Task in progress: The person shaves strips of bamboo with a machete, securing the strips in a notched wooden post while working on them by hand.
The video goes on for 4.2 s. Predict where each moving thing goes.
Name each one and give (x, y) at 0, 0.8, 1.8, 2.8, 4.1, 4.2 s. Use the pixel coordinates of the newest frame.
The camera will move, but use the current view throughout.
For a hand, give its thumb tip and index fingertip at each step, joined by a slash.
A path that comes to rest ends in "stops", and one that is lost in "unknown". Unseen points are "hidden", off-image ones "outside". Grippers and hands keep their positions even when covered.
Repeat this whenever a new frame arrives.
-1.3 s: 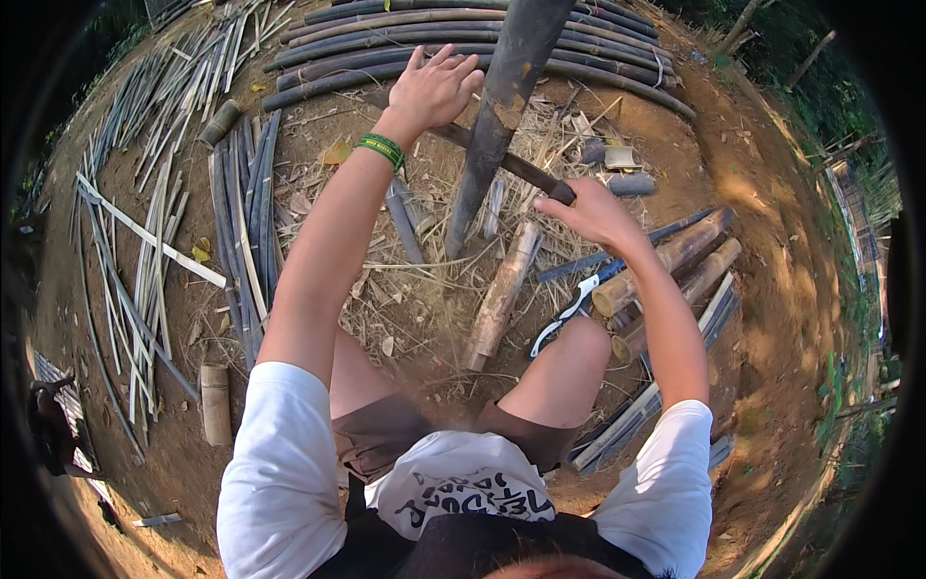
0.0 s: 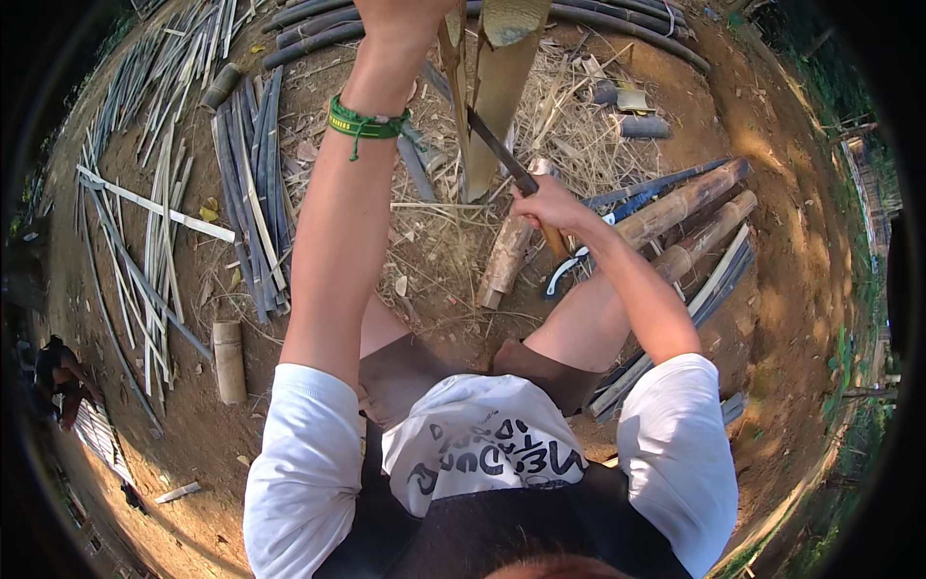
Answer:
machete with wooden handle: (502, 155) (538, 165) (541, 187) (499, 215) (483, 272) (475, 252)
wide dark split bamboo piece: (502, 80) (548, 80) (639, 74) (542, 97) (590, 125) (590, 125)
narrow dark bamboo strip: (454, 69) hidden hidden hidden (441, 62) (429, 60)
left hand: outside (508, 50)/(505, 20) (505, 96)/(504, 72) (533, 60)/(530, 34) (464, 61)/(452, 51) (454, 60)/(442, 49)
right hand: (514, 208)/(524, 201) (539, 210)/(564, 224) (545, 226)/(560, 231) (479, 232)/(492, 238) (470, 276)/(475, 282) (471, 271)/(476, 277)

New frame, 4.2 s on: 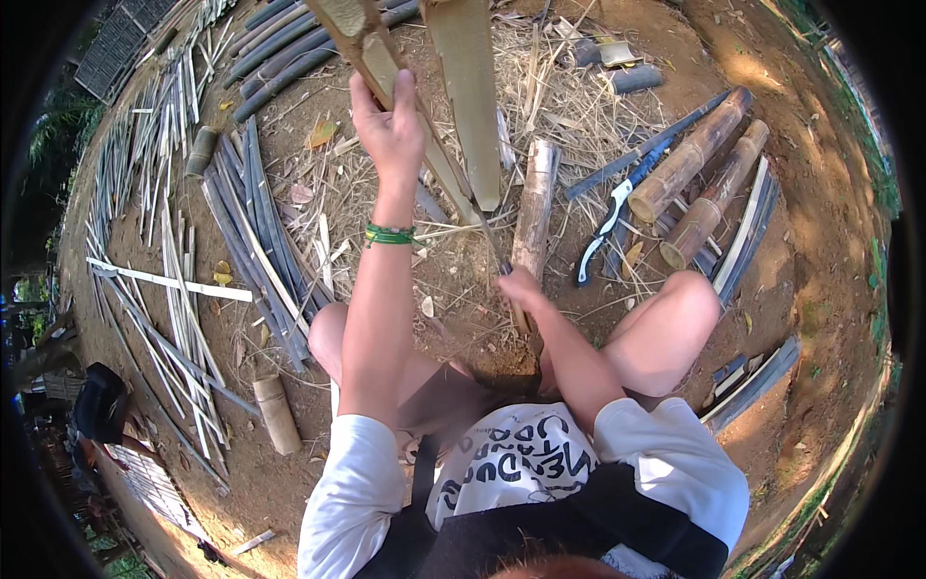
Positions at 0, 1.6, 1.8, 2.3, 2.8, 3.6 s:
machete with wooden handle: (498, 256) (548, 120) (562, 140) (648, 154) (685, 180) (625, 127)
wide dark split bamboo piece: (467, 80) (467, 80) (467, 80) (467, 80) (608, 86) (619, 65)
narrow dark bamboo strip: (385, 75) (204, 105) (202, 106) (315, 51) (392, 97) (392, 97)
left hand: (407, 69)/(392, 61) (248, 115)/(233, 109) (251, 109)/(236, 112) (414, 101)/(376, 70) (484, 157)/(473, 116) (489, 236)/(463, 203)
right hand: (498, 277)/(504, 281) (543, 160)/(551, 174) (549, 171)/(552, 189) (630, 185)/(625, 202) (671, 219)/(664, 236) (582, 154)/(591, 155)

